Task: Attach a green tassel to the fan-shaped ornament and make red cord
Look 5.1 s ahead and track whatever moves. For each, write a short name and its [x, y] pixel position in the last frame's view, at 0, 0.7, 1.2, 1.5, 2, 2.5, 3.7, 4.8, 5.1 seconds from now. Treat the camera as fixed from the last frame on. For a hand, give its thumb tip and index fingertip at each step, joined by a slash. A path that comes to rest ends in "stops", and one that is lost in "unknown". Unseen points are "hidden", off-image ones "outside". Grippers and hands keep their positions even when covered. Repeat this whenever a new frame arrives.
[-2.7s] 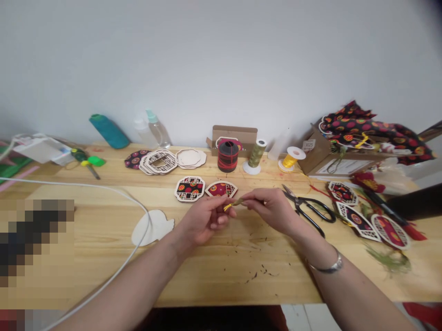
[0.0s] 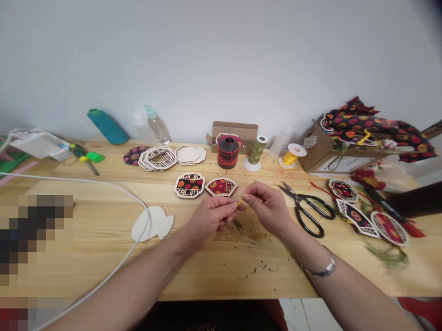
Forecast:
green tassel with yellow top: [237, 222] [240, 220] [241, 222] [240, 225] [237, 226] [237, 224] [243, 220] [246, 241] [246, 241]
left hand: [241, 202]/[245, 209] [240, 203]/[244, 208] [241, 205]/[245, 209] [241, 205]/[240, 212] [240, 206]/[237, 215] [242, 203]/[241, 213] [243, 235]/[242, 253] [235, 223]/[242, 222] [235, 221]/[245, 218]
right hand: [243, 195]/[246, 201] [244, 193]/[247, 199] [244, 194]/[246, 201] [243, 196]/[245, 201] [244, 197]/[247, 204] [245, 195]/[247, 202] [248, 200]/[246, 203] [242, 207]/[242, 208] [252, 185]/[250, 189]

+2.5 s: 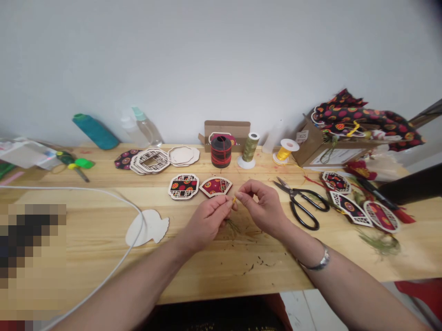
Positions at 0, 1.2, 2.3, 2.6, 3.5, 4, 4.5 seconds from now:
green tassel with yellow top: [231, 222] [239, 218] [243, 239] stops
left hand: [236, 201]/[235, 212] [239, 233]/[238, 252] [231, 222]/[238, 220] [231, 220]/[240, 216] [191, 174]/[194, 161] [194, 175]/[198, 164] [200, 177]/[202, 167]
right hand: [238, 193]/[241, 200] [243, 198]/[242, 201] [238, 205]/[238, 206] [246, 183]/[244, 187] [232, 193]/[234, 173] [221, 199]/[220, 172] [224, 195]/[225, 170]

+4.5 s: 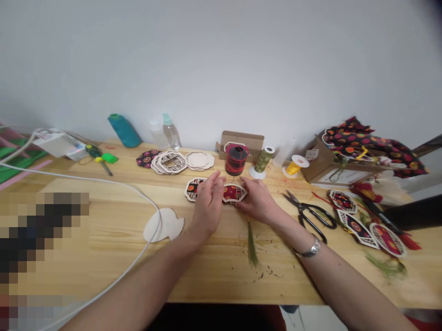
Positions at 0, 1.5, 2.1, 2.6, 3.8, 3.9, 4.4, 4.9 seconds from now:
green tassel with yellow top: [252, 245] [252, 245] [252, 242] [261, 239] [256, 234] [251, 226] [279, 229] [279, 229]
red fan-shaped ornament: [233, 192] [277, 180] stops
black scissors: [308, 212] [308, 212] [308, 212] [307, 212] [322, 215] stops
left hand: [221, 181]/[220, 172] [227, 185]/[224, 175] [234, 191]/[232, 181] [235, 192]/[232, 181] [232, 191]/[230, 180] stops
right hand: [237, 201]/[238, 178] [266, 197]/[266, 199] [256, 239]/[248, 225] [310, 221]/[312, 211] [261, 227]/[262, 225] [255, 226]/[254, 227] [268, 174]/[263, 174] [243, 145]/[244, 147]

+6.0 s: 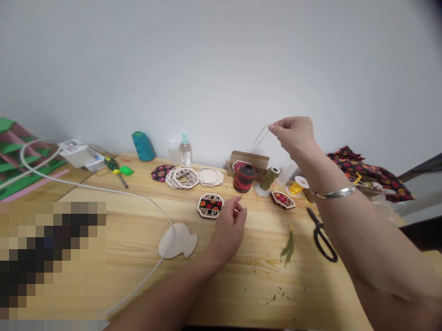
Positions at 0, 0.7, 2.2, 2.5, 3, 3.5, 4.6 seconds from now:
thin red cord: [260, 137] [323, 117] [266, 215] [267, 215] [264, 217] [262, 214] [265, 212]
left hand: [244, 208]/[242, 198] [242, 205]/[240, 198] [265, 222]/[260, 229] [263, 223]/[258, 230] [260, 226]/[259, 231] [255, 223]/[255, 228] [254, 220]/[253, 226]
right hand: [269, 128]/[271, 133] [369, 62]/[369, 78] [279, 206]/[279, 214] [278, 204]/[278, 210] [274, 207]/[267, 206] [274, 206]/[267, 206] [282, 204]/[283, 207]

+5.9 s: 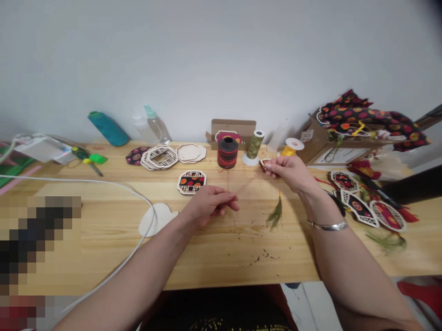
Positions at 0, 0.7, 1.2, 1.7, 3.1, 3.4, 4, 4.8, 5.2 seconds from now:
black scissors: [334, 200] [334, 200] [334, 200] [334, 200] [317, 193] [322, 196] [256, 234] [254, 229] [285, 210]
thin red cord: [248, 183] [249, 180] [249, 179] [242, 187] [230, 179] [227, 178] [230, 182] stops
left hand: [236, 193]/[237, 201] [237, 195]/[236, 202] [235, 193]/[234, 200] [220, 182]/[216, 163] [227, 185]/[232, 189] [226, 183]/[230, 190] [228, 189]/[236, 187] [230, 193]/[238, 188] [228, 190]/[236, 190]
right hand: [262, 165]/[265, 170] [265, 161]/[267, 167] [268, 157]/[270, 165] [257, 173]/[257, 179] [321, 200]/[322, 193] [322, 205]/[322, 198] [270, 225]/[247, 243] [270, 214]/[248, 238] [277, 206]/[283, 218]

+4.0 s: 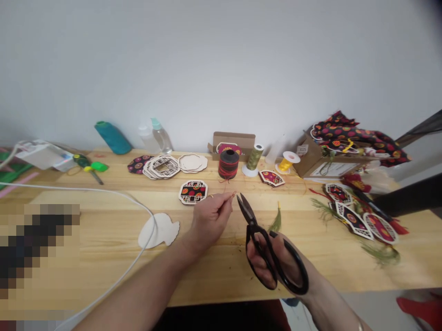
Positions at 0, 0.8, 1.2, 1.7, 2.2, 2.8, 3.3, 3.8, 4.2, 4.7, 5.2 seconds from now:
green tassel with yellow top: [277, 221] [277, 221] [277, 221] [277, 221] [310, 208] [329, 218] stops
black scissors: [264, 245] [266, 239] [288, 221] [315, 214] [319, 218] stops
thin red cord: [233, 193] [235, 195] [232, 194] [233, 191] [231, 190] [230, 191] [238, 189] [224, 198] [223, 183] [231, 196] [250, 221]
left hand: [231, 200]/[238, 198] [233, 204]/[240, 199] [231, 201]/[238, 201] [231, 199]/[236, 202] [229, 197]/[233, 205] [231, 196]/[233, 206] [232, 194]/[236, 200] [216, 187]/[216, 191] [210, 187]/[210, 193] [214, 183]/[214, 185] [233, 193]/[236, 203]
right hand: [273, 236]/[250, 255] [273, 225]/[251, 250] [278, 217]/[283, 229] [311, 214]/[313, 221] [311, 207]/[311, 212] [232, 195]/[229, 187] [243, 183]/[238, 185] [231, 196]/[226, 200] [224, 142]/[218, 146] [304, 121]/[293, 118] [233, 193]/[230, 188]

